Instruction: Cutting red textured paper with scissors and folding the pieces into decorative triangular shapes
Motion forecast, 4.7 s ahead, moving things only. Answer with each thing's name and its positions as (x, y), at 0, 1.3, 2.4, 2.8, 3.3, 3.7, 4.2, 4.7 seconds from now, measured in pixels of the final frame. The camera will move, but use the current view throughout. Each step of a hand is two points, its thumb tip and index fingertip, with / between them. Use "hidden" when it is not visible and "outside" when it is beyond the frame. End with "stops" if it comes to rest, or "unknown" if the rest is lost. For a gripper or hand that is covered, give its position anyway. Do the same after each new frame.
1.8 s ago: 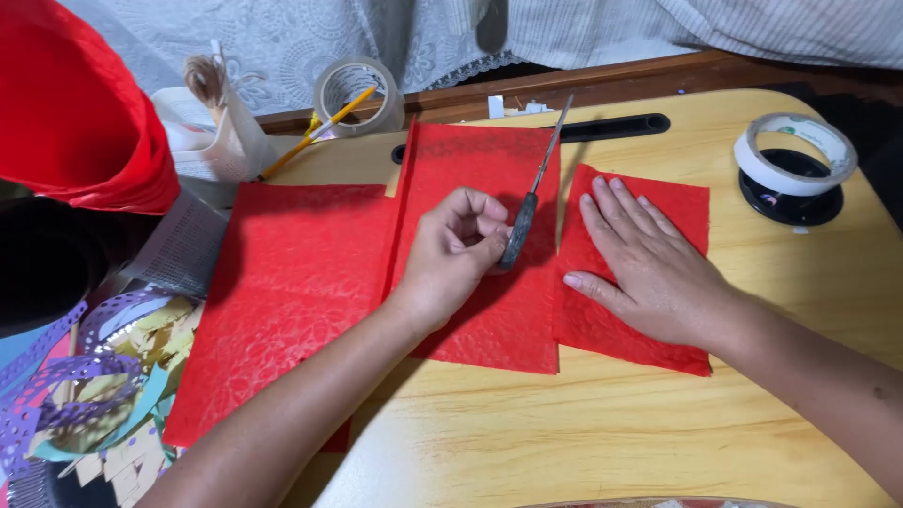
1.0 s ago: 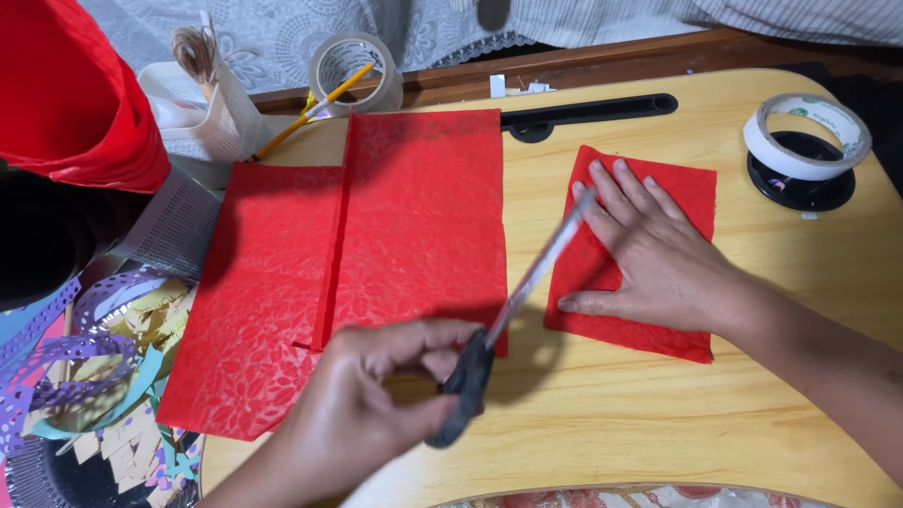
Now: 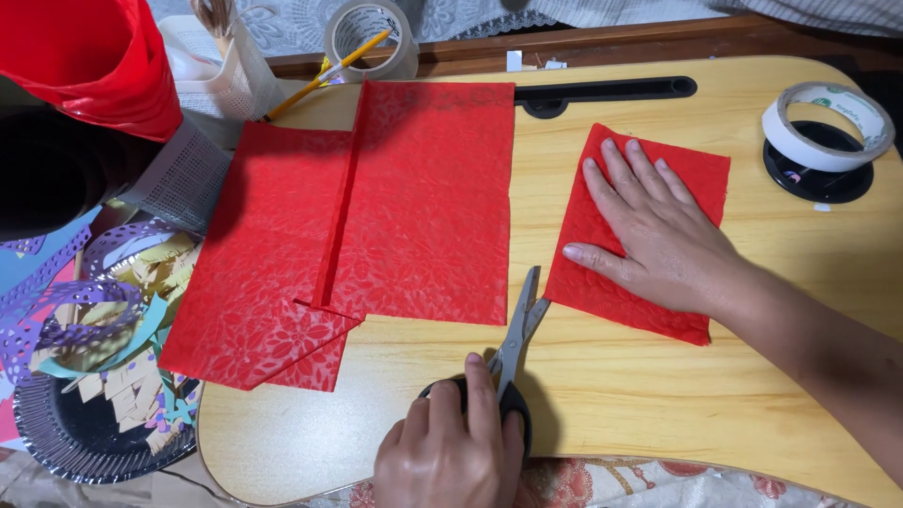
black-handled scissors: (504, 364) (519, 233) (515, 232) (525, 223) (531, 215) (536, 217) (549, 195) (549, 199)
small red textured paper piece: (639, 234) (669, 188) stops
large red textured sheet with folded edge: (426, 202) (426, 202) (426, 202) (426, 202) (437, 181) (431, 201) stops
left hand: (509, 398)/(471, 356) (481, 266)/(488, 270) (475, 262)/(474, 236) (493, 261)/(495, 260) (485, 244)/(488, 211) (494, 257)/(503, 259) (512, 232)/(521, 237) (505, 235)/(518, 241)
right hand: (568, 252)/(586, 161) (582, 172)/(654, 112) unknown

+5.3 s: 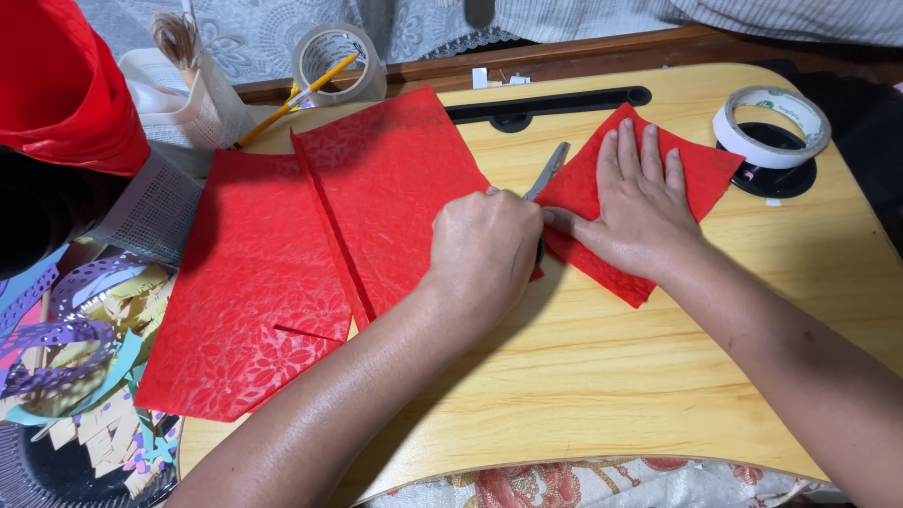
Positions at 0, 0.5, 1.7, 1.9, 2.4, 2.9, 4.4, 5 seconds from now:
black-handled scissors: (531, 198) (525, 204) (545, 176) (552, 163) (552, 163) (561, 149) (494, 119) (371, 238)
small red textured paper piece: (635, 200) (629, 203) (631, 205) (631, 203) (628, 202) (629, 201) (616, 211) (597, 238)
large red textured sheet with folded edge: (409, 209) (413, 212) (417, 210) (417, 210) (417, 210) (417, 210) (424, 228) (321, 285)
left hand: (496, 231)/(508, 245) (491, 240)/(501, 247) (512, 212)/(522, 230) (520, 204)/(528, 208) (517, 191)/(520, 193) (526, 172)/(525, 163) (467, 147)/(461, 135) (343, 287)/(335, 229)
right hand: (537, 211)/(612, 130) (536, 210)/(608, 133) (550, 206)/(603, 136) (544, 211)/(601, 145) (545, 212)/(599, 145) (563, 208)/(599, 142) (580, 175)/(588, 147) (605, 192)/(611, 134)

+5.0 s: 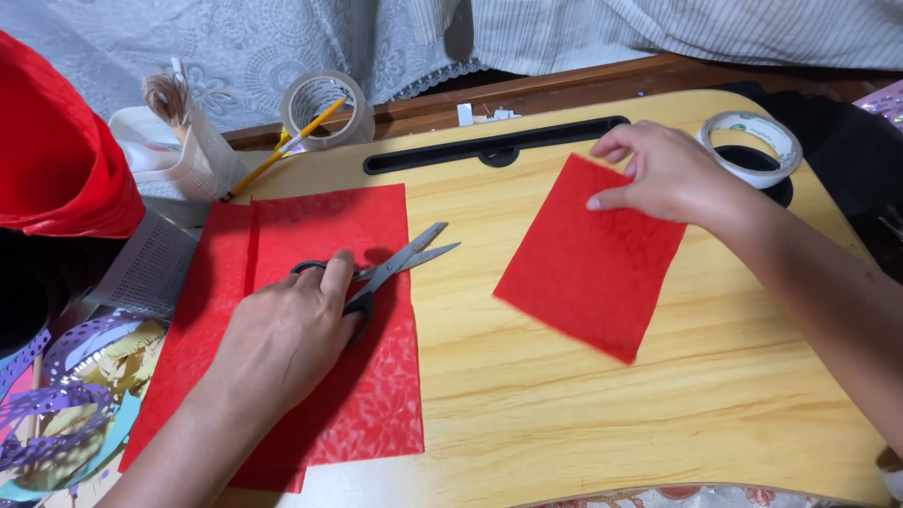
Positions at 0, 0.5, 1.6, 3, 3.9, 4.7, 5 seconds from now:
black-handled scissors: (378, 275) (367, 277) (380, 241) stops
small red textured paper piece: (593, 257) (519, 371) (556, 250) (580, 192) (599, 202) (584, 170) (572, 187)
small red textured paper piece: hidden hidden (503, 324) (546, 416) stops
large red textured sheet with folded edge: (333, 325) (346, 301) stops
left hand: (350, 321)/(339, 264) (335, 302)/(332, 299) (474, 172)/(483, 171) (466, 105)/(471, 122) (509, 175)/(492, 152) (475, 139)/(475, 141) (487, 156)/(486, 142)
right hand: (596, 212)/(597, 157) (563, 252)/(548, 238) (598, 231)/(586, 176) (662, 165)/(638, 134) (653, 189)/(635, 149) (661, 176)/(647, 141) (660, 173)/(629, 149)

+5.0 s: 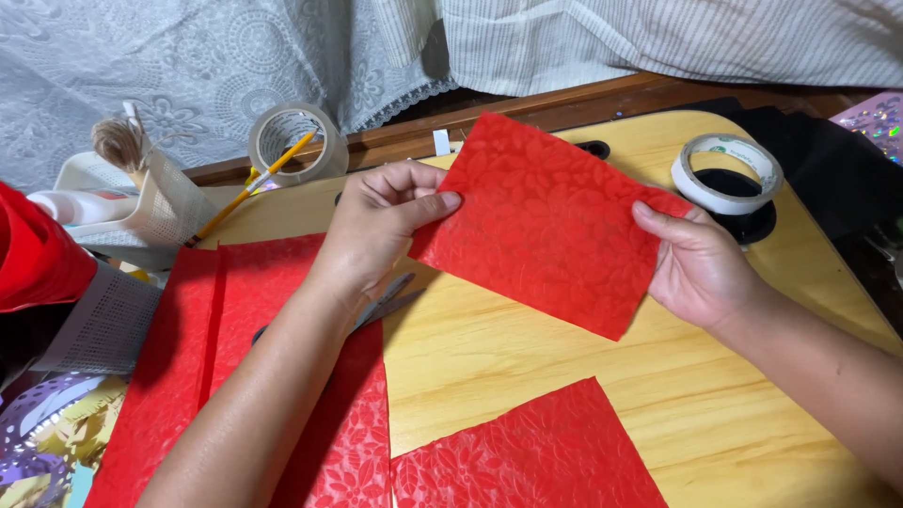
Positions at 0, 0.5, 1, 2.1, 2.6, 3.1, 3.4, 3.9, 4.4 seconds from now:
small red textured paper piece: (547, 226) (554, 268) (547, 231) (537, 268) (527, 282) (515, 272) (514, 268) (522, 267) (531, 231)
left hand: (456, 200)/(454, 186) (436, 203)/(472, 209) (421, 138)/(478, 218) (484, 276)/(470, 305) (480, 307)/(470, 312) (453, 291)/(459, 294) (451, 303)/(475, 275) (463, 298)/(480, 288) (472, 254)/(478, 198)
right hand: (637, 208)/(606, 181) (613, 248)/(582, 217) (638, 246)/(610, 205) (630, 261)/(619, 202) (625, 257)/(627, 222) (622, 248)/(617, 243) (636, 239)/(630, 232) (648, 223)/(627, 219) (649, 216)/(657, 197)

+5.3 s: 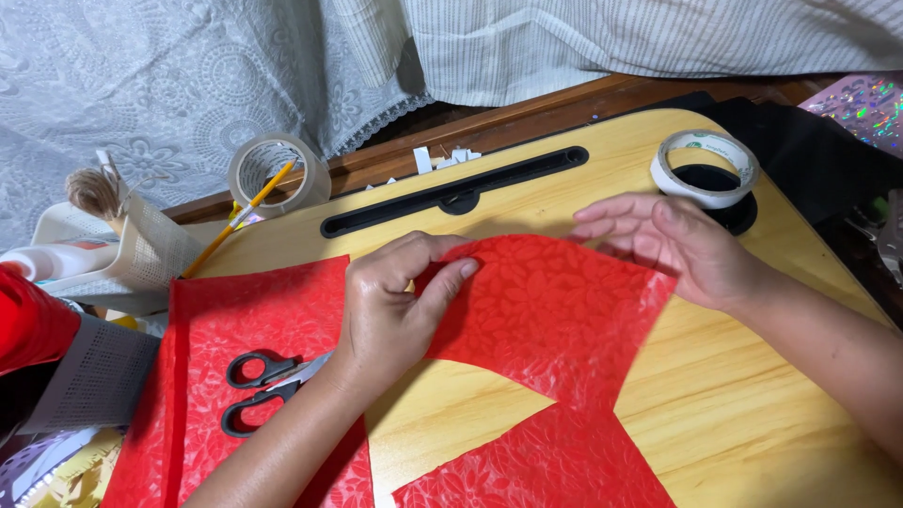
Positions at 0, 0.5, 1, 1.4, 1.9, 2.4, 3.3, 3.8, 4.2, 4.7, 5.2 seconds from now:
small red textured paper piece: (547, 310) (536, 222) (528, 233) (529, 253) (531, 255) (530, 256) (563, 293) (574, 234) (594, 192) (525, 269) (562, 250)
left hand: (471, 262)/(474, 252) (440, 234)/(431, 222) (441, 246)/(436, 226) (440, 246)/(435, 241) (443, 245)/(435, 246) (442, 246)/(436, 245) (487, 288)/(479, 292) (464, 260)/(466, 225) (501, 293)/(493, 297) (426, 229)/(419, 230) (457, 259)/(470, 227)
right hand: (649, 203)/(581, 219) (610, 216)/(594, 202) (600, 234)/(585, 214) (613, 235)/(587, 222) (633, 198)/(565, 230) (609, 222)/(572, 227) (588, 265)/(562, 255) (616, 215)/(613, 205) (645, 198)/(613, 164) (622, 225)/(587, 208) (631, 202)/(590, 197)

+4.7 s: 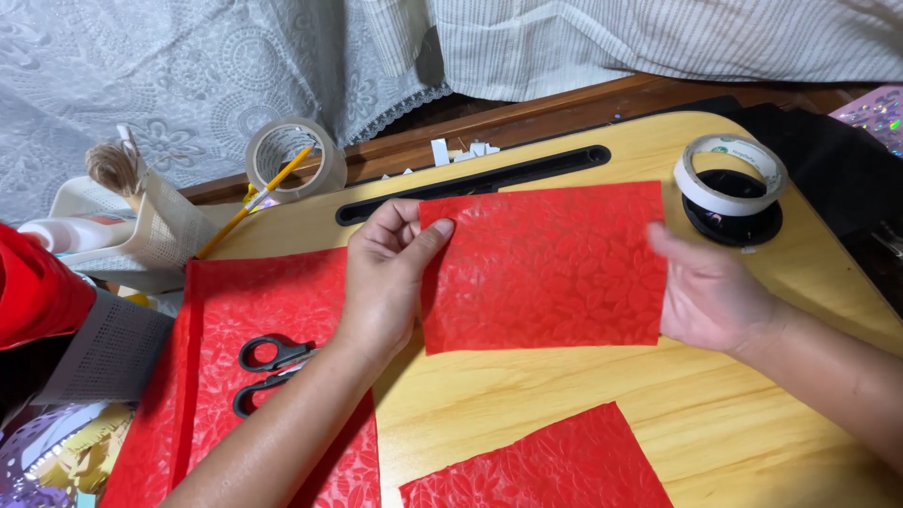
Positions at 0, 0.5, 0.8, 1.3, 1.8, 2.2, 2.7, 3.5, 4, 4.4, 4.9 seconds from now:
small red textured paper piece: (543, 268) (583, 251) (595, 264) (604, 262) (567, 224) (551, 248) (539, 272) (557, 296) (552, 289) (546, 286) (563, 243)
left hand: (446, 223)/(439, 223) (475, 254)/(492, 222) (526, 283)/(524, 257) (532, 308)/(554, 273) (369, 210)/(499, 251) (487, 269)/(485, 303) (492, 293)/(497, 306) (518, 335)/(516, 335) (515, 325)/(525, 326) (506, 312)/(527, 299) (479, 239)/(485, 266)
right hand: (645, 228)/(608, 209) (656, 205)/(613, 198) (683, 183)/(626, 185) (615, 236)/(613, 199) (608, 212)/(608, 187) (599, 229)/(581, 201) (594, 249)/(566, 199) (683, 177)/(562, 204) (676, 190)/(568, 199) (641, 182)/(587, 196) (673, 172)/(618, 171)

